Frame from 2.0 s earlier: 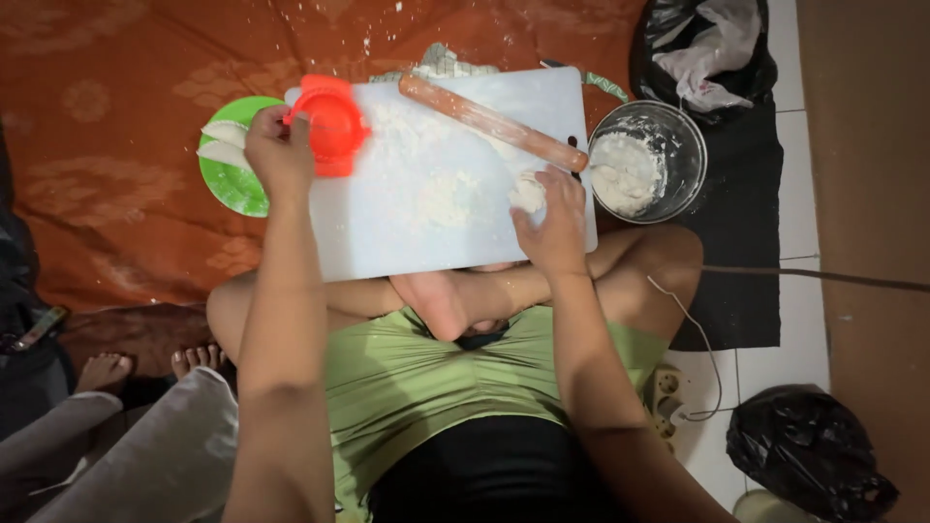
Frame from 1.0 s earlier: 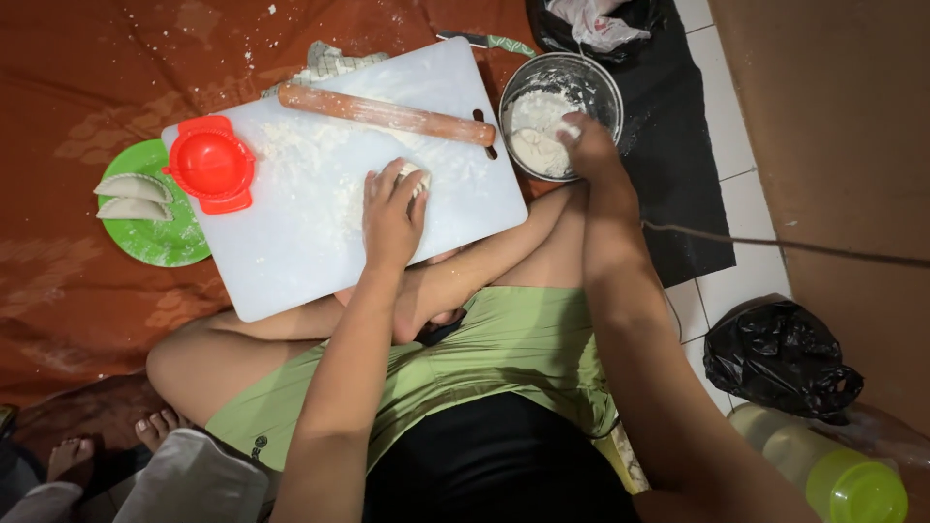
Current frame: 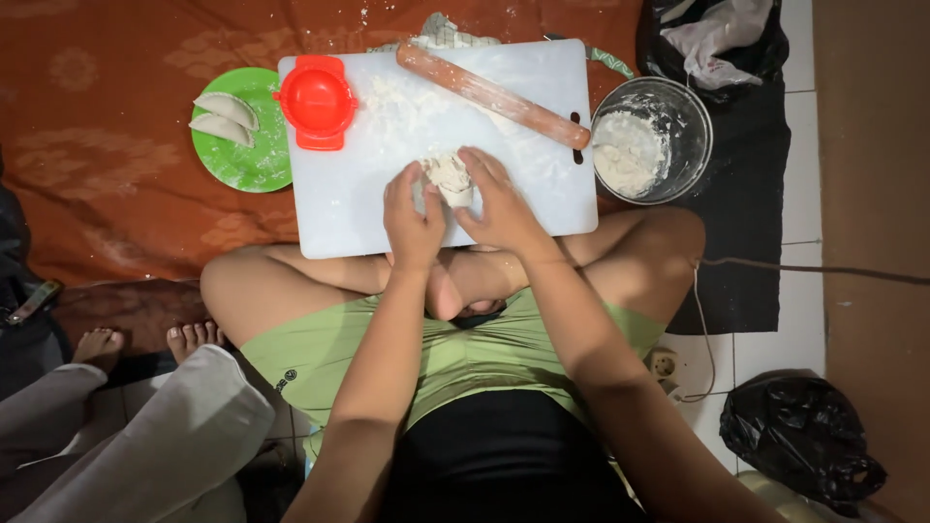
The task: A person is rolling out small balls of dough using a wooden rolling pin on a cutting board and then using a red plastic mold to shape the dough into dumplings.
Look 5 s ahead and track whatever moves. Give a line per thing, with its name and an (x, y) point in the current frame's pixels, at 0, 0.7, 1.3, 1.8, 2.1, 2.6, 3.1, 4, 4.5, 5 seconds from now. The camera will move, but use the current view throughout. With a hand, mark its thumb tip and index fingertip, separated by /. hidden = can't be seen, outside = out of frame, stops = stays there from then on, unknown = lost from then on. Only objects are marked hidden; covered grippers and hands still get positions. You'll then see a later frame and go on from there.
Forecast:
small white dough ball: (449, 177) (445, 175) (441, 173) (503, 184) (468, 173) (409, 161) (428, 160) (435, 160) (440, 166) (443, 161)
left hand: (429, 184)/(418, 164) (395, 177)/(392, 165) (369, 188)/(348, 171) (379, 188)/(373, 168) (426, 191)/(430, 162) (427, 140)/(427, 167) (444, 147)/(448, 149) (453, 153)/(455, 151) (457, 156)/(459, 155) (462, 150)/(461, 149)
right hand: (458, 211)/(462, 156) (433, 150)/(453, 172) (428, 181)/(440, 171) (520, 130)/(513, 173) (517, 138)/(477, 148) (615, 126)/(615, 115) (632, 153)/(629, 147) (645, 147)/(641, 143) (618, 142)/(617, 138) (634, 147)/(635, 134)

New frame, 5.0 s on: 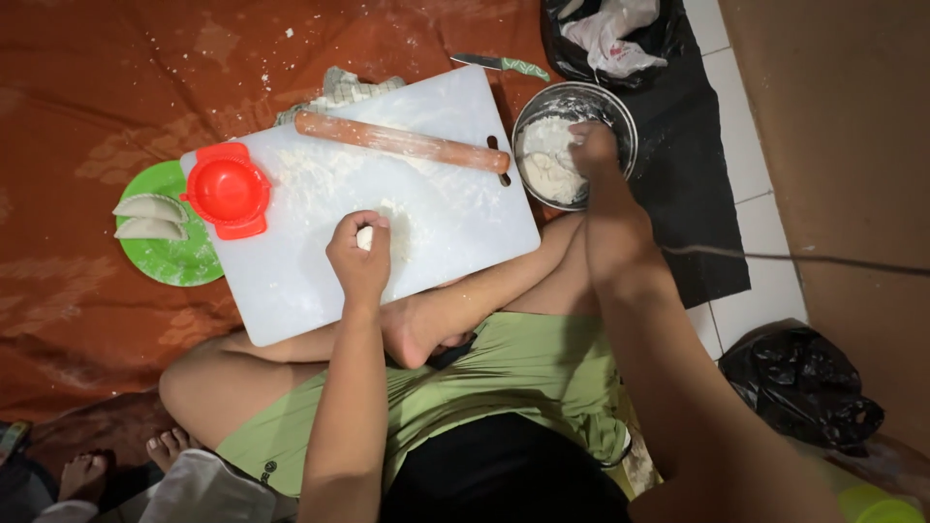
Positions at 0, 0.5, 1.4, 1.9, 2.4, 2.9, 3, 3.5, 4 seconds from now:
right hand: (572, 144)/(570, 130) (557, 148)/(561, 132) (568, 138)/(567, 128) (561, 136)/(563, 125) (539, 149)/(547, 135) (540, 128)/(540, 115) (539, 129)/(537, 118) (574, 119)/(580, 124) (553, 131)/(544, 128)

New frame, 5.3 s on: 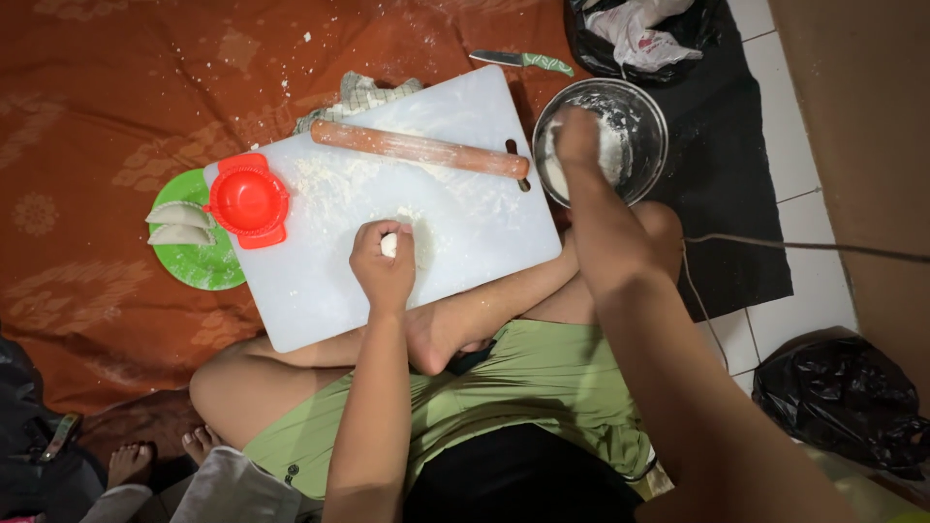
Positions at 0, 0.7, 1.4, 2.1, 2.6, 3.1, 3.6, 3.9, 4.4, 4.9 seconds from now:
right hand: (558, 127)/(559, 124) (557, 134)/(568, 120) (567, 113)/(577, 107) (552, 128)/(559, 125) (584, 137)/(591, 133) (575, 135)/(582, 133) (565, 109)/(567, 115) (558, 119)/(559, 124) (555, 123)/(563, 116) (563, 129)/(567, 130)

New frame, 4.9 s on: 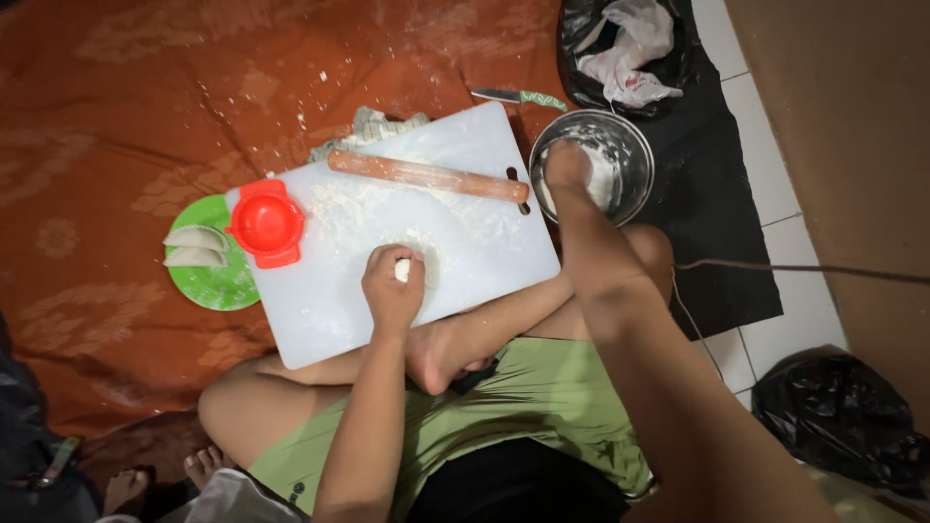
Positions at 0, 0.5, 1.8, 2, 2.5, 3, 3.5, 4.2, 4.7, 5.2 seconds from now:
small white dough ball: (403, 269) (379, 279) (383, 279) (399, 272) (467, 247) (360, 259) (366, 249) (375, 234) (369, 286) hidden
left hand: (415, 252)/(411, 258) (370, 258)/(383, 254) (344, 244)/(380, 271) (352, 252)/(400, 231) (376, 272)/(403, 241) (341, 231)/(356, 229) (366, 243)/(349, 223) (387, 234)/(367, 207) (333, 250)/(368, 279) (336, 243)/(363, 227)
right hand: (553, 155)/(557, 155) (546, 177)/(554, 154) (432, 279)/(416, 260) (404, 282)/(382, 258) (482, 190)/(466, 234) (442, 204)/(405, 194) (414, 256)/(381, 244) (441, 231)/(400, 188) (464, 228)/(419, 216) (414, 257)/(421, 267)

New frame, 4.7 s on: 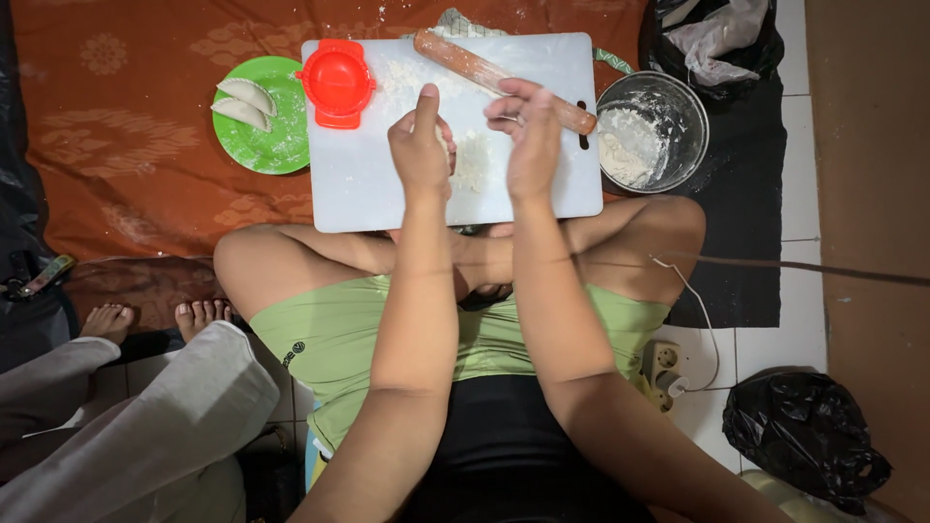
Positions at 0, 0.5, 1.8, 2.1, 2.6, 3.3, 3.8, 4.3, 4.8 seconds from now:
small white dough ball: (439, 139) hidden (452, 160) (489, 167) (518, 179) (424, 140) (462, 136) (500, 131) (433, 105)
left hand: (422, 89)/(439, 134) (426, 84)/(443, 94) (343, 97)/(362, 101) (351, 95)/(370, 101) (428, 112)/(425, 104) (408, 96)/(427, 123) (503, 102)/(490, 108) (491, 98)/(476, 107) (392, 56)/(425, 78)
right hand: (549, 97)/(506, 85) (477, 143)/(478, 157) (436, 168)/(446, 159) (475, 155)/(488, 161) (527, 129)/(523, 158) (535, 121)/(488, 111) (507, 136)/(499, 140) (528, 110)/(503, 111) (492, 54)/(487, 41)

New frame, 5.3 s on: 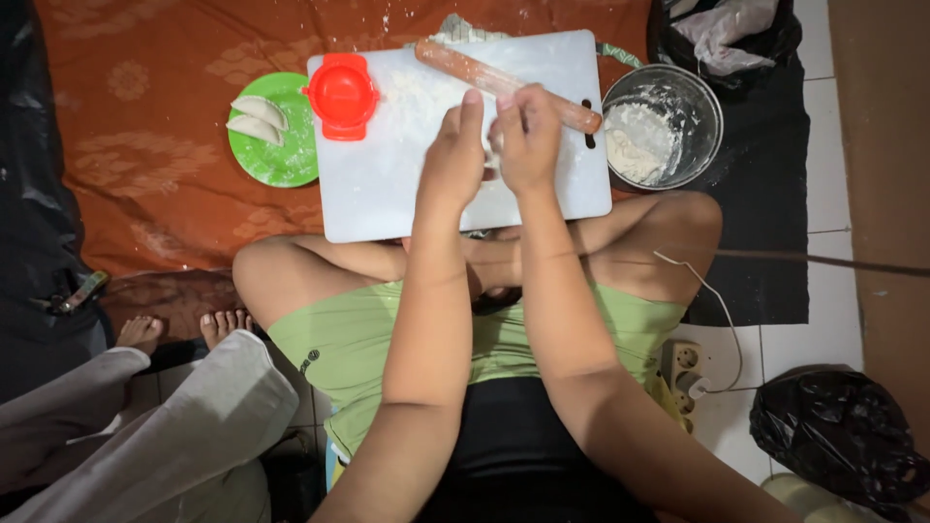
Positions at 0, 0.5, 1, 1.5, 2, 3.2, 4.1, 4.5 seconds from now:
small white dough ball: (493, 145) (409, 133) (437, 151) (517, 150) (439, 144) (428, 132) (538, 142) hidden
left hand: (469, 95)/(485, 114) (416, 114)/(418, 108) (396, 101)/(425, 121) (462, 112)/(472, 109) (430, 114)/(451, 144) (448, 110)/(442, 102) (471, 111)/(463, 114) (464, 110)/(456, 87)
right hand: (505, 100)/(507, 114) (485, 93)/(466, 83) (456, 120)/(440, 102) (532, 112)/(520, 132) (520, 93)/(488, 89) (521, 91)/(467, 78) (522, 113)/(539, 120) (515, 105)/(500, 67)

